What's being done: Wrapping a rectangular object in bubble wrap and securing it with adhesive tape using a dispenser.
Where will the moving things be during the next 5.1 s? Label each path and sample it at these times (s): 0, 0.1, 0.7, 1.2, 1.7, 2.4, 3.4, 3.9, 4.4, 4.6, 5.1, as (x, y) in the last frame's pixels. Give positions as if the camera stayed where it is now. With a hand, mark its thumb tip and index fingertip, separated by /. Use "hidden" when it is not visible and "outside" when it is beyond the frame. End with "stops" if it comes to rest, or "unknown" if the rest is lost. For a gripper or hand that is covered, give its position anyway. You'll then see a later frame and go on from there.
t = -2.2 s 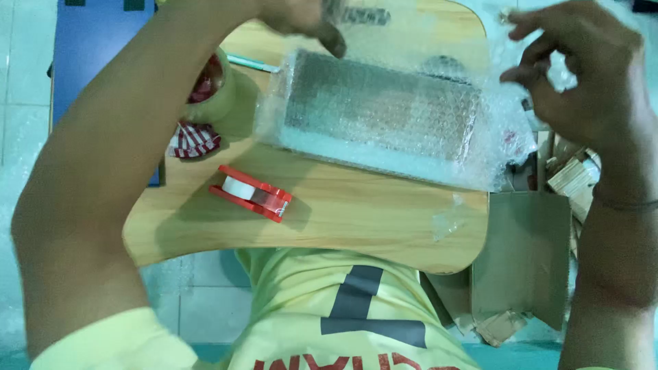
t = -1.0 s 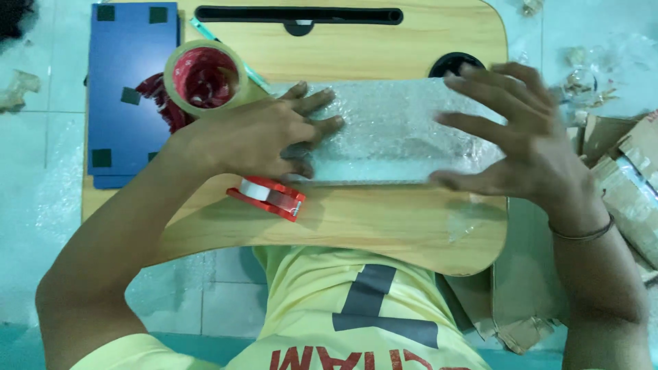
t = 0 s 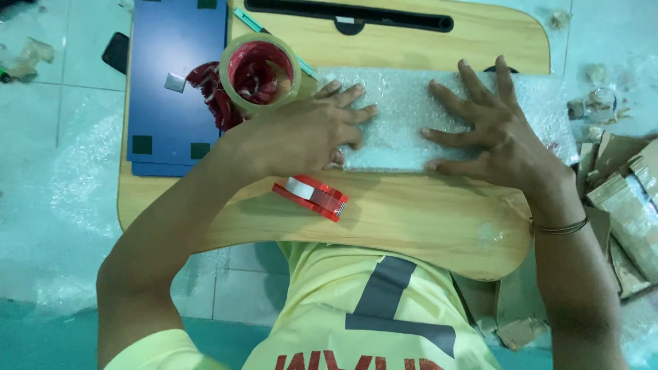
red tape dispenser: (311, 196) (311, 196) (311, 196) (311, 196) (311, 196) (311, 196) (311, 196) (357, 175) (370, 155) stops
bubble-wrapped rectangular object: (437, 121) (435, 118) (452, 112) (453, 108) (451, 109) (449, 109) (450, 116) stops
left hand: (337, 156)/(344, 151) (339, 155)/(347, 149) (354, 153)/(357, 151) (358, 149)/(359, 146) (354, 154)/(361, 146) (354, 157)/(359, 151) (309, 223)/(337, 149) (326, 201)/(351, 155) (347, 180)/(372, 139) (344, 176)/(370, 139) (336, 179)/(367, 138)
right hand: (435, 171)/(431, 140) (434, 166)/(432, 137) (433, 144)/(441, 126) (429, 142)/(440, 128) (429, 145)/(437, 129) (430, 148)/(439, 128) (430, 129)/(451, 124) (406, 188)/(409, 162) (383, 181)/(397, 166) (394, 182)/(400, 170) (398, 180)/(404, 178)

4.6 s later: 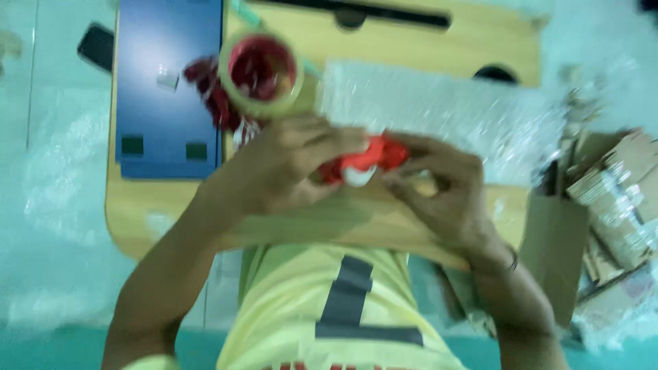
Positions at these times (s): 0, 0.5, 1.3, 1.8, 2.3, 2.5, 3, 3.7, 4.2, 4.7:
red tape dispenser: (363, 159) (360, 161) (349, 166) (349, 166) (351, 171) (353, 172) (351, 169) (351, 172) (351, 166) (354, 174)
left hand: (333, 181)/(360, 145) (326, 185)/(358, 146) (322, 197)/(345, 145) (324, 195)/(344, 144) (322, 200)/(341, 142) (315, 199)/(342, 144) (324, 198)/(343, 141) (322, 199)/(342, 142) (322, 193)/(341, 140) (321, 201)/(342, 144)
right hand: (384, 189)/(389, 176) (387, 186)/(394, 184) (397, 191)/(415, 196) (400, 186)/(414, 187) (403, 189)/(415, 190) (404, 193)/(415, 192) (404, 192)/(414, 192) (410, 191)/(424, 190) (406, 188)/(421, 188) (406, 194)/(417, 192)

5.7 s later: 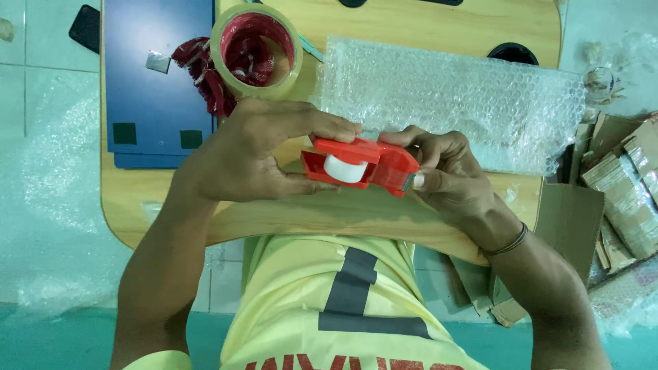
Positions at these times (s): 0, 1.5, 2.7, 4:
red tape dispenser: (360, 165) (363, 161) (277, 191) (288, 209)
piece of clear tape: hidden hidden (403, 160) (367, 119)
left hand: (323, 194)/(344, 137) (330, 193)/(348, 135) (263, 224)/(268, 170) (361, 105)/(360, 107)
right hand: (415, 184)/(433, 180) (417, 178)/(433, 175) (409, 182)/(407, 173) (373, 165)/(377, 118)

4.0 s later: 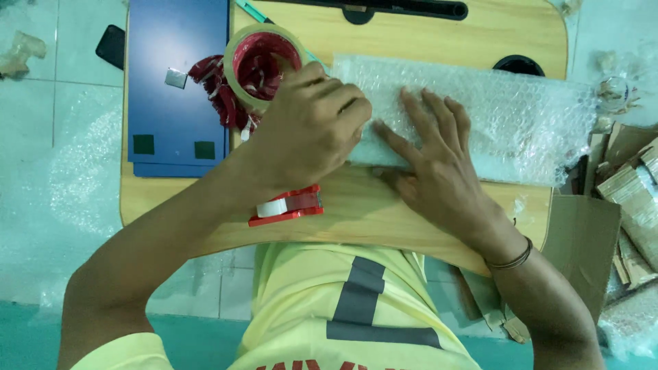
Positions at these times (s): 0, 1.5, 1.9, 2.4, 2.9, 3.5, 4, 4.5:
red tape dispenser: (288, 207) (288, 207) (283, 223) (278, 242) (274, 259) (221, 280) (221, 280) (229, 294)
piece of clear tape: (366, 125) (373, 139) (372, 147) hidden hidden hidden hidden hidden
left hand: (360, 112)/(359, 114) (354, 154)/(357, 152) (360, 155)/(360, 153) (344, 203)/(394, 161) (301, 243)/(330, 178) (82, 252)/(66, 242) (211, 256)/(199, 254) (230, 282)/(220, 289)
right hand: (375, 170)/(378, 125) (381, 171)/(377, 127) (379, 168)/(380, 131) (377, 171)/(379, 135) (372, 167)/(379, 131) (370, 152)/(383, 124) (376, 142)/(388, 110) (367, 145)/(379, 115)

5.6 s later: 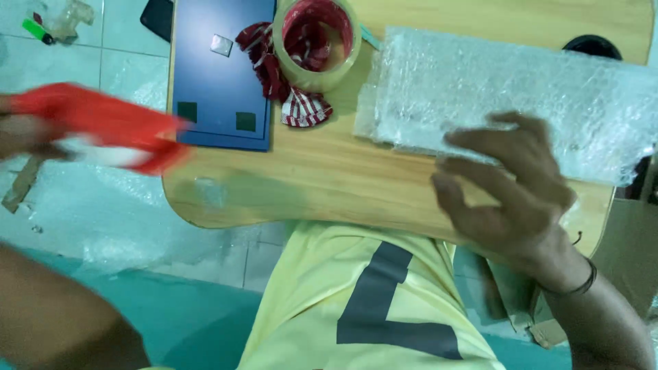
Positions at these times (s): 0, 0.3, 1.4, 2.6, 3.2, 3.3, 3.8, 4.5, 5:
red tape dispenser: (278, 218) (315, 139) (363, 158) (345, 170) (355, 180) (358, 173) (367, 182) (377, 186) (359, 172)
right hand: (434, 169)/(442, 168) (368, 206)/(387, 133) (418, 210)/(444, 175) (415, 201)/(437, 201) (413, 203)/(437, 199) (417, 200)/(438, 197) (426, 201)/(445, 199) (433, 210)/(452, 207) (471, 210)/(460, 202)

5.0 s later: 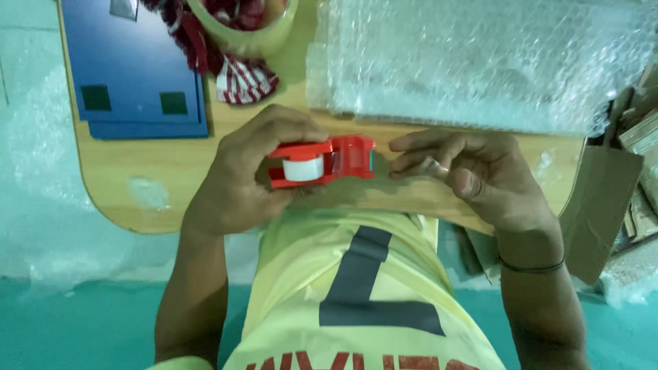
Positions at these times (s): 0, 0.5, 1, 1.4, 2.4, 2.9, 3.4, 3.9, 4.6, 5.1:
red tape dispenser: (322, 162) (317, 166) (303, 151) (303, 151) (303, 151) (303, 151) (303, 151) (303, 151) hidden hidden
bubble-wrapped rectangular object: (478, 62) (478, 62) (478, 62) (478, 62) (481, 77) (492, 74) (467, 70) stops
piece of clear tape: (432, 166) (400, 178) (425, 201) (435, 206) hidden hidden hidden hidden hidden hidden
left hand: (326, 198)/(321, 140) (335, 209)/(325, 137) (419, 214)/(442, 209) (415, 215)/(417, 220) (466, 80)/(470, 84) (440, 103)/(443, 101) (420, 102)/(417, 105) (420, 124)/(408, 126) (414, 168)/(425, 105) (405, 160)/(397, 106)
right hand: (450, 192)/(438, 183) (420, 200)/(415, 183) (419, 225)/(413, 208) (454, 227)/(433, 169) (445, 144)/(483, 63) (447, 148)/(454, 81) (439, 147)/(440, 91) (432, 142)/(438, 92) (440, 136)/(443, 93) (439, 138)/(444, 95)

